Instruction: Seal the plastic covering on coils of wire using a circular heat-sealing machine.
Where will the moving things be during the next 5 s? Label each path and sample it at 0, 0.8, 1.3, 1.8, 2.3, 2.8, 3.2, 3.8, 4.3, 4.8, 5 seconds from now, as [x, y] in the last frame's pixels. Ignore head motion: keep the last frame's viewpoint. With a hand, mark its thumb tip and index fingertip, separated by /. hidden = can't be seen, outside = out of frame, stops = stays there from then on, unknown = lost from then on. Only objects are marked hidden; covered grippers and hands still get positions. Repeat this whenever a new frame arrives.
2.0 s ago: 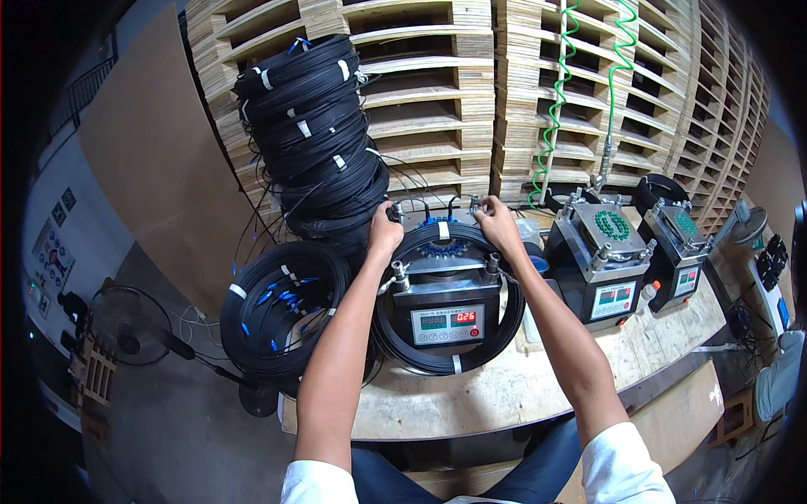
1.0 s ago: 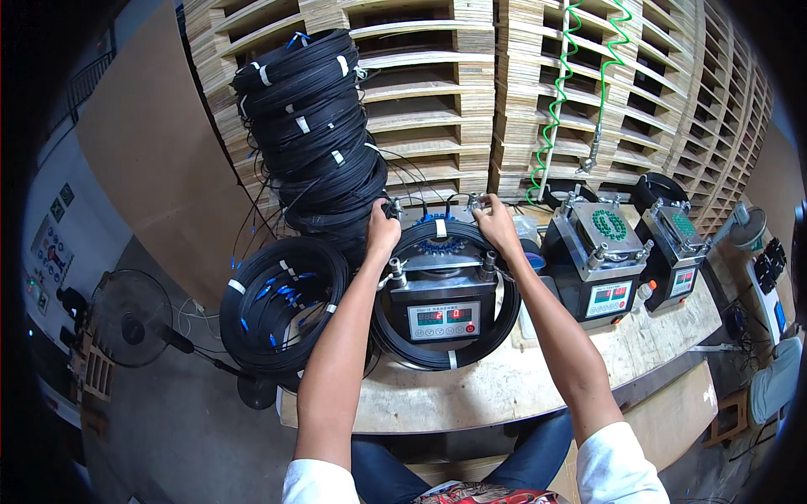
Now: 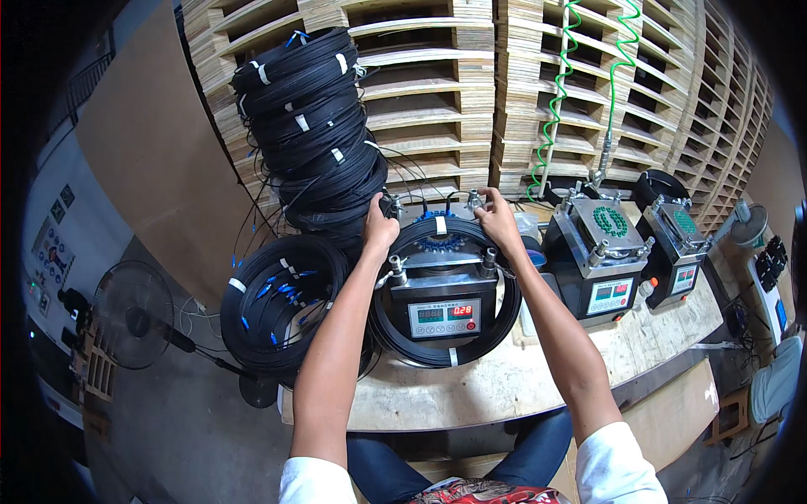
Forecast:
left hand: [388, 223]/[380, 194] [389, 222]/[383, 194] [391, 221]/[387, 198] [395, 223]/[385, 196] [399, 223]/[385, 197] [398, 216]/[389, 197] [399, 204]/[393, 193] [402, 210]/[390, 197] [391, 210]/[383, 202] [399, 203]/[393, 198] [397, 202]/[386, 198]
right hand: [475, 210]/[480, 193] [476, 209]/[484, 191] [477, 209]/[488, 190] [477, 210]/[494, 187] [475, 211]/[483, 190] [475, 210]/[483, 194] [496, 181]/[496, 189] [486, 187]/[482, 188] [475, 183]/[479, 179] [478, 188]/[477, 188] [462, 195]/[473, 196]

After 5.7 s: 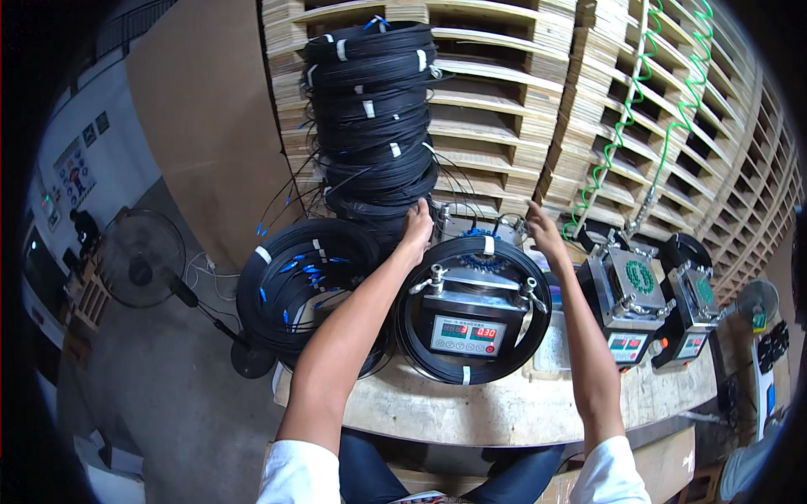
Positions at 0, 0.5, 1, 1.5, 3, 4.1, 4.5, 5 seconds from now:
left hand: [421, 196]/[422, 207] [436, 197]/[432, 206] [442, 188]/[466, 211] [442, 191]/[446, 189] [444, 293]/[429, 244] [447, 292]/[432, 245] [444, 291]/[429, 246] [474, 227]/[475, 207]
right hand: [530, 225]/[526, 203] [542, 257]/[541, 241] [549, 260]/[548, 247] [551, 253]/[551, 240] [533, 304]/[552, 292] [494, 215]/[492, 205] [487, 231]/[485, 226] [512, 219]/[520, 222]

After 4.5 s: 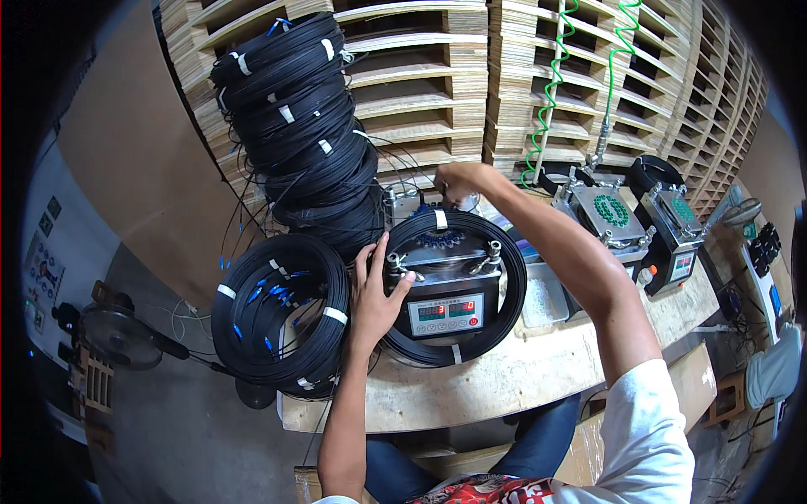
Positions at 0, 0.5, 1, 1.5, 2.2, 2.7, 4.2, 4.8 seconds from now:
coil of black cable with blue connectors: [449, 287] [447, 285] [443, 287] [448, 287] [449, 289] [450, 287] [457, 409] [460, 409]
left hand: [412, 276]/[386, 235] [427, 204]/[422, 183] [424, 210]/[420, 203] [406, 168]/[392, 183] [387, 283]/[372, 236] [381, 271]/[369, 244] [405, 408]/[410, 374] [422, 213]/[401, 199]
right hand: [445, 202]/[442, 197] [465, 184]/[474, 186] [478, 192]/[485, 194] [487, 183]/[484, 186] [498, 259]/[508, 225] [507, 251]/[511, 223] [515, 387]/[507, 349] [473, 213]/[475, 211]

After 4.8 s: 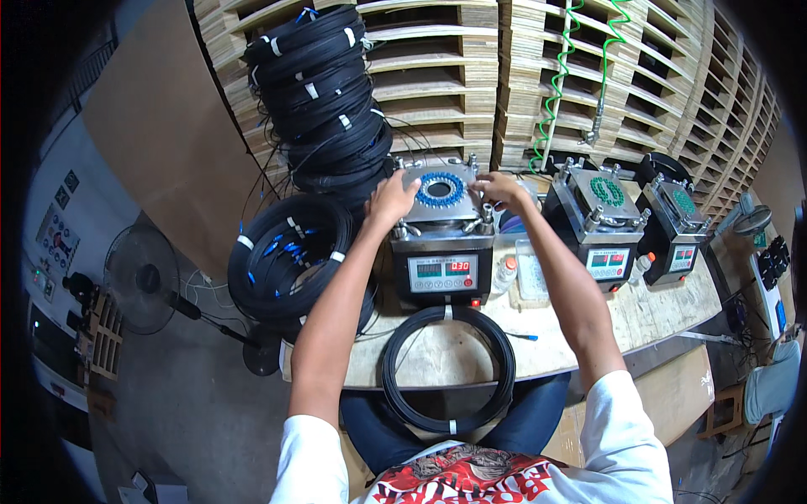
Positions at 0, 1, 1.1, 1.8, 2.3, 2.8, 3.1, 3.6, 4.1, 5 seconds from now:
square metal fixture plate with blue ring: [439, 192] [401, 154] [396, 157] [387, 154] [365, 156] [372, 159] [390, 151] stops
metal spray gun on green hose: [594, 129] [594, 129] [594, 129] [594, 129] [594, 129] [581, 132] [549, 126] [480, 163] [474, 174] [456, 204]
left hand: [418, 181]/[401, 170] [390, 182]/[382, 187] [386, 183]/[378, 188] [381, 174]/[365, 160] [367, 187]/[355, 159] [367, 194]/[354, 157] [383, 183]/[362, 146] [390, 180]/[368, 147] [387, 179]/[365, 148] [384, 174]/[365, 153]
right hand: [467, 185]/[470, 185] [410, 124]/[419, 125] [410, 125]/[418, 125] [476, 162]/[470, 163] [597, 136]/[598, 135] [566, 132]/[576, 129] [539, 126]/[540, 110] [485, 155]/[487, 154] [485, 163]/[485, 157] [472, 184]/[473, 178]

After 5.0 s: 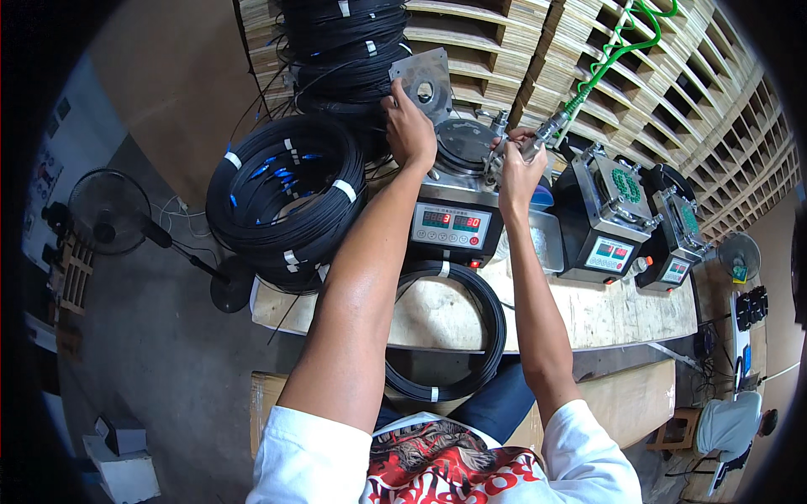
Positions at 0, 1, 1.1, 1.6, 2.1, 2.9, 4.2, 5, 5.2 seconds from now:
metal spray gun on green hose: [520, 151] [514, 146] [517, 145] [520, 131] [503, 108] [570, 125] [563, 116] [569, 135] [589, 148]
round gray polishing film: [465, 142] [465, 142] [465, 142] [465, 142] [465, 142] [465, 142] [480, 99] [472, 118] [472, 143]
left hand: [413, 109]/[398, 82] [407, 105]/[395, 85] [407, 104]/[395, 85] [404, 108]/[392, 94] [400, 114]/[393, 103] [409, 116]/[403, 101] [454, 125]/[479, 108] [463, 134]/[476, 121] [470, 167]/[481, 156]
right hand: [510, 141]/[513, 135] [500, 140]/[503, 134] [498, 137]/[500, 131] [505, 124]/[510, 119] [480, 105]/[486, 102] [547, 117]/[549, 107] [526, 117]/[527, 106] [534, 129]/[539, 122] [560, 140]/[564, 131]

